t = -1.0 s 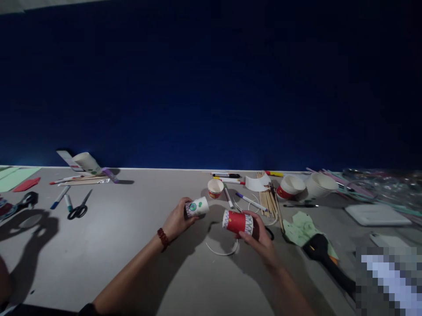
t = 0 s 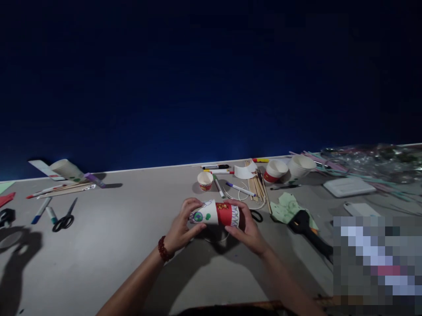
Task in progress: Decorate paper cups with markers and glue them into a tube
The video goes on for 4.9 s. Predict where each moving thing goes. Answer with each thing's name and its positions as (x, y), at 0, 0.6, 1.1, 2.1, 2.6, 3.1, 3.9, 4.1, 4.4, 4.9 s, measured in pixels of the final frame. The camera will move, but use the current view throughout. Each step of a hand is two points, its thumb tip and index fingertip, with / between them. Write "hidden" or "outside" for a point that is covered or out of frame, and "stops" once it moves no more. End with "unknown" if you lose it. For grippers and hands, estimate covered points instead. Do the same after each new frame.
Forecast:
right hand: (227, 226)/(229, 204) (225, 226)/(227, 204) (226, 226)/(227, 204) (227, 226)/(228, 207) (227, 226)/(227, 208) (226, 226)/(226, 210) (224, 228)/(224, 212) stops

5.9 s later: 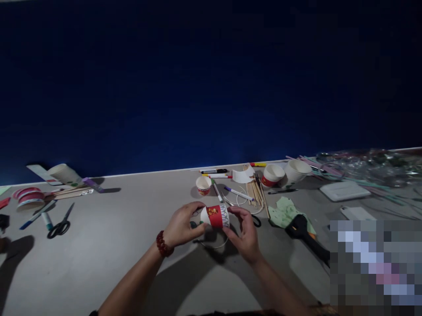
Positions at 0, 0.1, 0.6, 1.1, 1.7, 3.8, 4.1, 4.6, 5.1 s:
red paper cup with patterned rim: (218, 216) (218, 215) (221, 217) (223, 215) (225, 212) (217, 213) (215, 211) stops
white paper cup with green drawings: (201, 217) (202, 217) (205, 219) (206, 214) (206, 210) (197, 209) (193, 208) stops
left hand: (203, 224)/(206, 208) (204, 224)/(206, 207) (206, 226)/(208, 206) (207, 220)/(212, 217) (207, 221)/(220, 219) (200, 222)/(208, 221) (199, 222)/(207, 219) stops
right hand: (223, 226)/(230, 209) (222, 226)/(227, 214) (216, 227)/(214, 221) (218, 223)/(216, 214) (220, 220)/(219, 211) (218, 216)/(215, 211) (215, 214)/(212, 208) (215, 211)/(213, 210) (216, 211)/(216, 209)

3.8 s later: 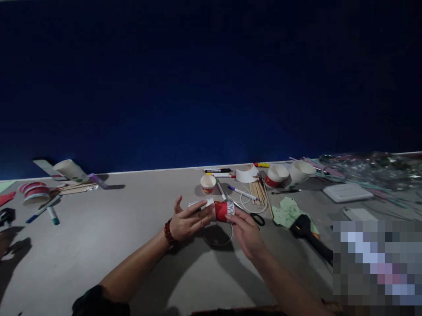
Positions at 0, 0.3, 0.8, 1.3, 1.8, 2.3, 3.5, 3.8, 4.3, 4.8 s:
left hand: (206, 219)/(214, 218) (205, 219)/(213, 216) (203, 219)/(214, 214) (206, 222)/(215, 214) (206, 221)/(217, 214) (208, 208)/(204, 184) (211, 213)/(202, 185) (207, 211)/(200, 186) (211, 213)/(204, 187) (208, 214)/(203, 190)

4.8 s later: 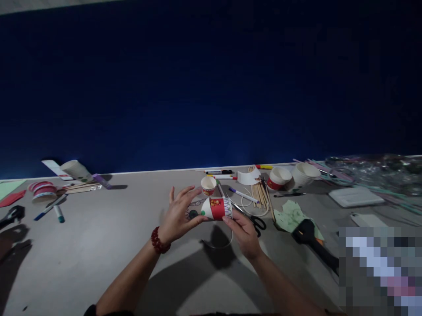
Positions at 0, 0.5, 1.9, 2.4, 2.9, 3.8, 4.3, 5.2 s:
red paper cup with patterned rim: (220, 208) (217, 209) (217, 209) (218, 208) (215, 208) (203, 213) (205, 216) (206, 215)
white paper cup with green drawings: (200, 210) (199, 213) (200, 212) (200, 210) (201, 211) (191, 214) (189, 217) (188, 216)
left hand: (207, 216)/(203, 192) (210, 225)/(209, 196) (210, 218)/(206, 194) (212, 221)/(208, 196) (204, 219)/(207, 199) (191, 219)/(193, 200) (190, 221)/(188, 204) (181, 213)/(185, 204)
right hand: (223, 215)/(215, 210) (221, 216)/(212, 209) (222, 216)/(214, 208) (222, 213)/(215, 207) (220, 212)/(216, 205) (311, 169)/(304, 167) (240, 164)/(239, 160) (234, 164)/(234, 163)

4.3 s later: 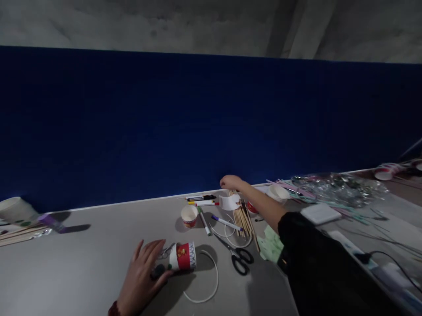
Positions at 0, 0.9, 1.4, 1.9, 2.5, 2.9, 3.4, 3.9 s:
black hot glue gun: (290, 263) (290, 263) (290, 263) (290, 263) (290, 263) (289, 262) (295, 253) (292, 257)
translucent hot glue stick: hidden (194, 186) (227, 267) (235, 284) (237, 301) (230, 292) (229, 283) (281, 281)
left hand: (167, 266)/(165, 243) (155, 257)/(160, 245) (213, 269)/(219, 255) (221, 291)/(224, 290) (226, 312)/outside (225, 305)/(222, 312) (230, 295)/(225, 301) (268, 282)/(270, 279)
right hand: (220, 188)/(219, 183) (213, 189)/(213, 188) (252, 277)/(245, 281) (255, 288)/(246, 287) (275, 291)/(268, 273) (301, 280)/(300, 272) (304, 272)/(301, 257) (304, 275)/(299, 258)

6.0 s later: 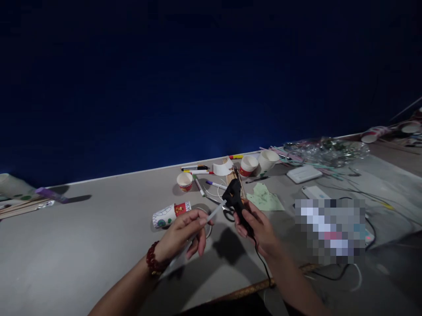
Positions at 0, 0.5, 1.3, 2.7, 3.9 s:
black hot glue gun: (235, 196) (236, 196) (236, 201) (239, 207) (236, 201)
translucent hot glue stick: (211, 216) (211, 216) (212, 222) (211, 225) (219, 216)
left hand: (208, 218)/(210, 227) (207, 218)/(209, 228) (209, 231)/(208, 232) (213, 227)/(216, 232) (222, 222)/(216, 231)
right hand: (241, 208)/(236, 206) (237, 211)/(239, 197) (240, 210)/(237, 205) (238, 216)/(236, 208) (239, 206)/(235, 208)

